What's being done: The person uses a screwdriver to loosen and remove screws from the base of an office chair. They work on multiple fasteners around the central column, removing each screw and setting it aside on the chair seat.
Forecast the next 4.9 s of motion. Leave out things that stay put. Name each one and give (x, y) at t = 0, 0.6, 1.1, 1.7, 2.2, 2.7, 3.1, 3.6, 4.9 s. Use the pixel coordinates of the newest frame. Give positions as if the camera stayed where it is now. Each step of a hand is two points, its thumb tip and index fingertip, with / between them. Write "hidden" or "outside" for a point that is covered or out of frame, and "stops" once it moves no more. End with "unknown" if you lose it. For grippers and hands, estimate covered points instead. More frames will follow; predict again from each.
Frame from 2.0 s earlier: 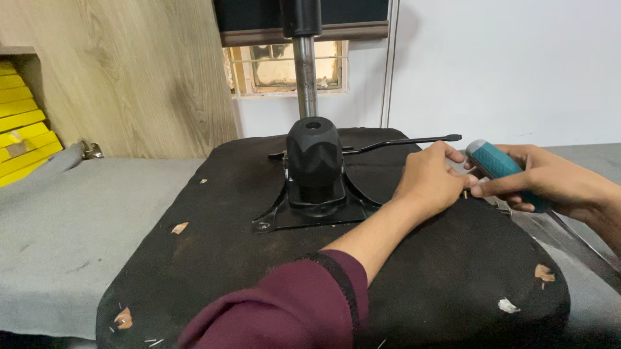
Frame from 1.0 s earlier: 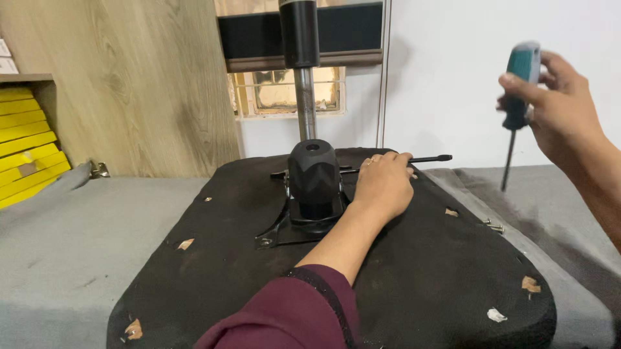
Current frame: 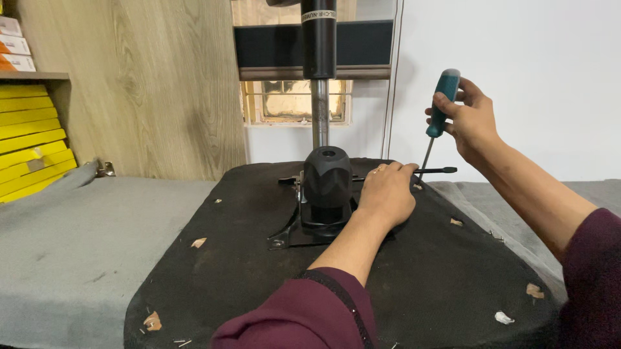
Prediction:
right hand: (438, 97)/(450, 82) (432, 99)/(444, 83) (432, 98)/(437, 70) (438, 74)/(434, 73) (433, 72)/(432, 73) (445, 70)/(436, 71) (444, 70)/(433, 68) (443, 73)/(441, 73) (452, 73)/(442, 68)

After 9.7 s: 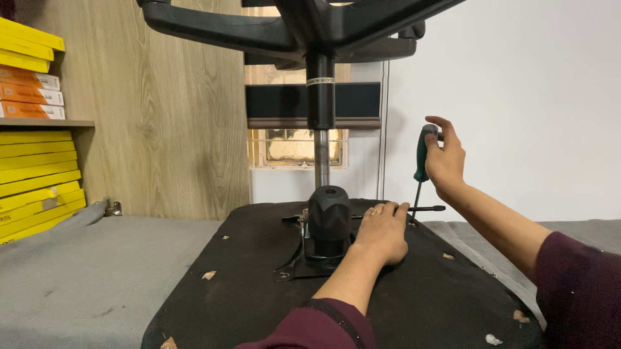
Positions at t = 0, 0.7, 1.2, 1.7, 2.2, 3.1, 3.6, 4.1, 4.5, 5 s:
right hand: (426, 135)/(426, 121) (409, 144)/(416, 123) (420, 138)/(423, 124) (422, 130)/(416, 124) (423, 127)/(423, 125) (422, 127)/(426, 123) (420, 131)/(429, 125) (425, 136)/(430, 127) (431, 137)/(438, 126) (411, 140)/(426, 125)

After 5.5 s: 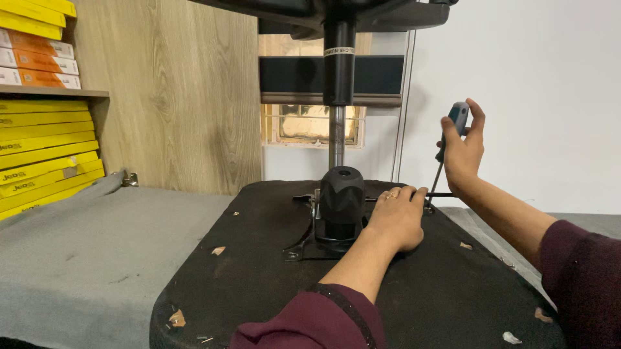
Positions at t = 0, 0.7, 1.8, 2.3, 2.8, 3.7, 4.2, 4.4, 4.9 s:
left hand: (411, 224)/(421, 185) (411, 225)/(420, 185) (411, 222)/(420, 184) (411, 224)/(421, 185) (412, 225)/(421, 186) (411, 224)/(421, 186) (410, 225)/(421, 186) (412, 222)/(423, 185) (386, 149)/(392, 153)
right hand: (444, 121)/(470, 102) (427, 132)/(448, 122) (445, 136)/(435, 141) (443, 139)/(436, 141) (452, 136)/(442, 142) (439, 140)/(441, 142) (434, 144)/(448, 138) (442, 142)/(446, 137) (446, 138)/(446, 137)

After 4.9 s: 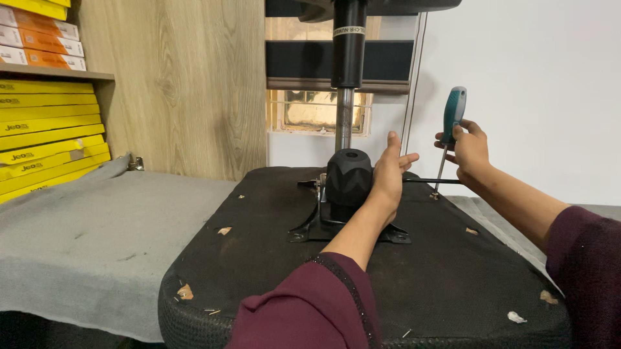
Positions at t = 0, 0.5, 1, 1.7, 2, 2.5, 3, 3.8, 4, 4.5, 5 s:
left hand: (392, 134)/(398, 140) (393, 136)/(411, 150) (390, 145)/(411, 160) (391, 149)/(415, 162) stops
right hand: (453, 125)/(453, 124) (453, 125)/(452, 125) (449, 128)/(455, 125) (446, 126)/(452, 117) (441, 125)/(449, 121) (440, 129)/(452, 123) (443, 124)/(448, 121) (440, 130)/(451, 124) (449, 126)/(449, 121) (447, 122)/(451, 123) (454, 122)/(451, 126)

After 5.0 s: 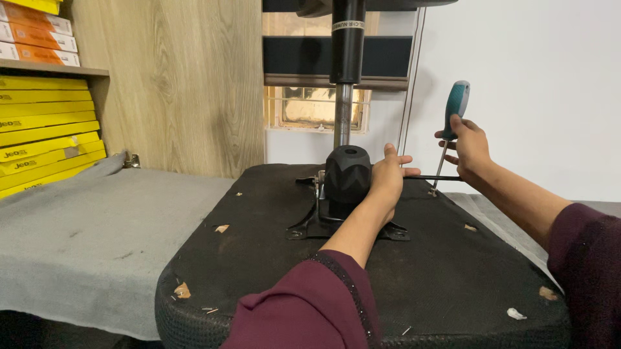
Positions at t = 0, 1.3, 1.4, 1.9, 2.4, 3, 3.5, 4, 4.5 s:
teal-handled screwdriver: (449, 129) (445, 129) (446, 128) (447, 128) (445, 127) (443, 127) (444, 126) (442, 127) (436, 128)
right hand: (451, 120)/(448, 124) (451, 118)/(446, 124) (445, 120)/(443, 126) (440, 124)/(444, 125) stops

